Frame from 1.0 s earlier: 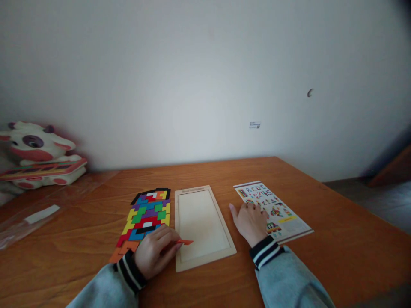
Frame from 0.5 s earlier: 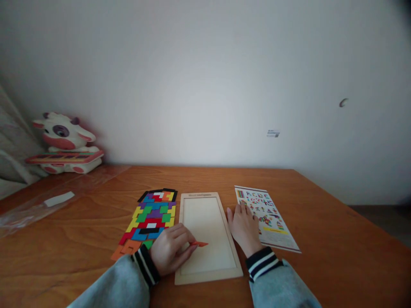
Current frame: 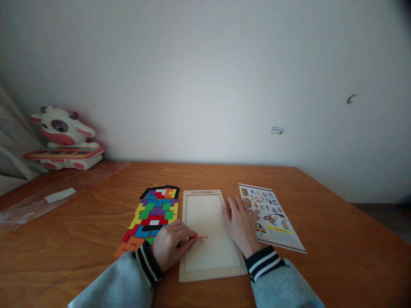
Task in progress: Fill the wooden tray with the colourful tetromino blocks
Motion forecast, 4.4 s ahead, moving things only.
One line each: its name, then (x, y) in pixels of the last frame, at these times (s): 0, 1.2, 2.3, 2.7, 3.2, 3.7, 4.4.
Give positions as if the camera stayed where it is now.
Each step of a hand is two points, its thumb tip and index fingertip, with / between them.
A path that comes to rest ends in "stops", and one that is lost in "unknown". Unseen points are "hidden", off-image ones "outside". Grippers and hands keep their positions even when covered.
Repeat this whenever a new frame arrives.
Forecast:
orange puzzle block: (199, 237) (193, 232) (180, 220) (154, 211) (157, 209) stops
left hand: (195, 238)/(197, 238) (193, 233)/(192, 232) (181, 220)/(183, 219) (150, 214)/(159, 208) (171, 220)/(175, 216) (171, 218)/(171, 214) (170, 216)/(174, 207)
right hand: (225, 207)/(229, 199) (203, 232)/(200, 232) (205, 230)/(201, 224) (204, 235)/(203, 240) (204, 235)/(203, 240) (203, 234)/(203, 239) (202, 236)/(202, 243)

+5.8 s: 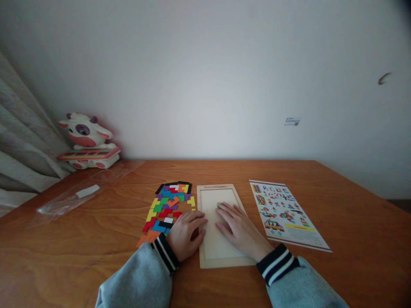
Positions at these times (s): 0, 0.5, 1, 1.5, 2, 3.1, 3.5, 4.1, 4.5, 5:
green square block: (220, 208) (220, 206) (221, 208) (222, 208) (220, 209) (218, 217) (218, 216) (220, 216) stops
red zigzag block: (188, 227) (188, 227) (188, 227) (188, 227) (192, 223) (214, 212) (213, 207) (211, 213) (211, 216) (213, 217)
left hand: (203, 230)/(209, 223) (201, 230)/(208, 225) (185, 217)/(191, 212) (188, 232)/(192, 226) (190, 225)/(193, 221) (211, 214)/(215, 211) (209, 209)/(214, 203) (211, 218)/(216, 212) (203, 225)/(215, 205) (208, 220)/(218, 210)
right hand: (219, 224)/(214, 211) (218, 226)/(214, 213) (221, 224)/(216, 214) (220, 225)/(214, 220) (222, 221)/(215, 216) (220, 220)/(216, 208) (220, 220)/(217, 209) (221, 219)/(218, 213) stops

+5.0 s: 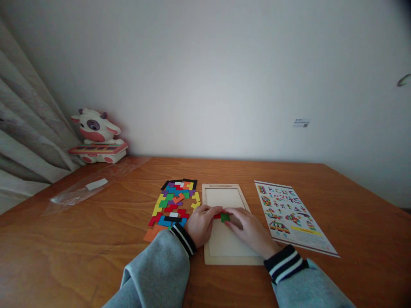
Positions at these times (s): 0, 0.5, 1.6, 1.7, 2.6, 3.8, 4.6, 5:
purple puzzle block: (191, 193) (191, 193) (191, 193) (191, 193) (191, 193) (191, 197) (192, 206) (219, 223)
left hand: (213, 217)/(223, 209) (214, 217)/(223, 209) (204, 212)/(212, 206) (200, 208)/(206, 203) (196, 212)/(198, 202) (189, 205)/(195, 199) (195, 205)/(198, 203) (212, 224)/(221, 220)
right hand: (228, 221)/(223, 212) (227, 221)/(223, 210) (226, 223)/(221, 213) (227, 224)/(221, 213) (228, 220)/(224, 214) (229, 221)/(223, 215) (229, 220)/(223, 215) (224, 229)/(220, 221)

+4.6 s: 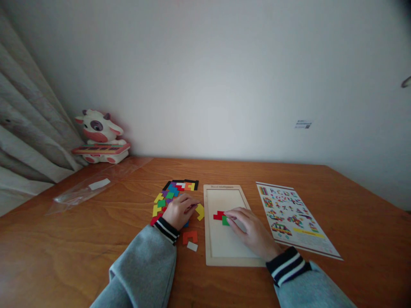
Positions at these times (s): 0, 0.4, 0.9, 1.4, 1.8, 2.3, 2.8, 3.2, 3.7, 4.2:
purple puzzle block: (194, 206) (221, 224) (222, 223) (223, 223) (237, 209) (239, 205) (241, 203) (235, 208) (231, 214) (231, 216)
left hand: (197, 205)/(200, 204) (214, 225)/(223, 221) (220, 229)/(224, 223) (219, 226)/(221, 223) (221, 233)/(226, 223) (223, 242)/(229, 229) (223, 241)/(230, 227) (224, 242)/(231, 227) (225, 243)/(232, 226) (223, 239)/(231, 224)
right hand: (230, 221)/(225, 216) (225, 230)/(221, 221) (227, 224)/(226, 224) (228, 221)/(226, 221) (242, 206)/(241, 205) (240, 208)/(235, 203) (240, 207)/(238, 204) (236, 205)/(233, 200) (232, 208)/(228, 206) (230, 223)/(226, 215)

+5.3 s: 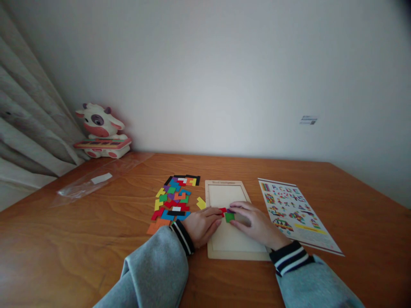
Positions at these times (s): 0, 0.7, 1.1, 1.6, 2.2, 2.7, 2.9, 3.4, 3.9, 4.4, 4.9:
green square block: (230, 216) (223, 219) (223, 218) (222, 219) stops
small white block: hidden (198, 244) (198, 244) (198, 244) (198, 244) (198, 244) (198, 244) (198, 244) (198, 243) (201, 235) (201, 233)
left hand: (220, 222)/(226, 219) (210, 220)/(217, 218) (209, 221)/(217, 220) (211, 224)/(219, 220) (212, 227)/(220, 222) (212, 226)/(220, 222) (212, 223)/(219, 221) (195, 202)/(195, 195) (197, 250)/(198, 232) (202, 240)/(201, 232) (209, 230)/(208, 221)
right hand: (232, 221)/(228, 209) (225, 223)/(220, 212) (225, 222)/(220, 210) (224, 224)/(218, 212) (224, 226)/(219, 211) (224, 226)/(219, 210) (225, 224)/(220, 210) (231, 214)/(225, 207) (231, 214)/(226, 207) (230, 217)/(226, 209) (224, 228)/(220, 212)

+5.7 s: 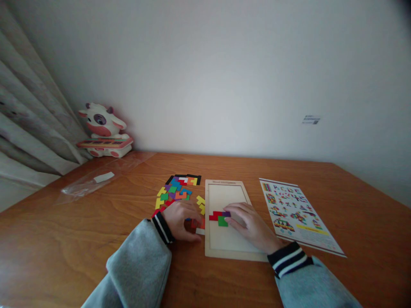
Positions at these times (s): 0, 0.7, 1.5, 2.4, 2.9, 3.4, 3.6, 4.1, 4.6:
small white block: (200, 231) (201, 225) (211, 209) (222, 206) (221, 209) stops
left hand: (203, 240)/(203, 227) (198, 226)/(202, 226) (209, 210)/(208, 208) (224, 240)/(229, 226) stops
right hand: (228, 220)/(223, 211) (230, 216)/(226, 210) (213, 210)/(211, 210) (222, 200)/(219, 200) (221, 203)/(220, 203) stops

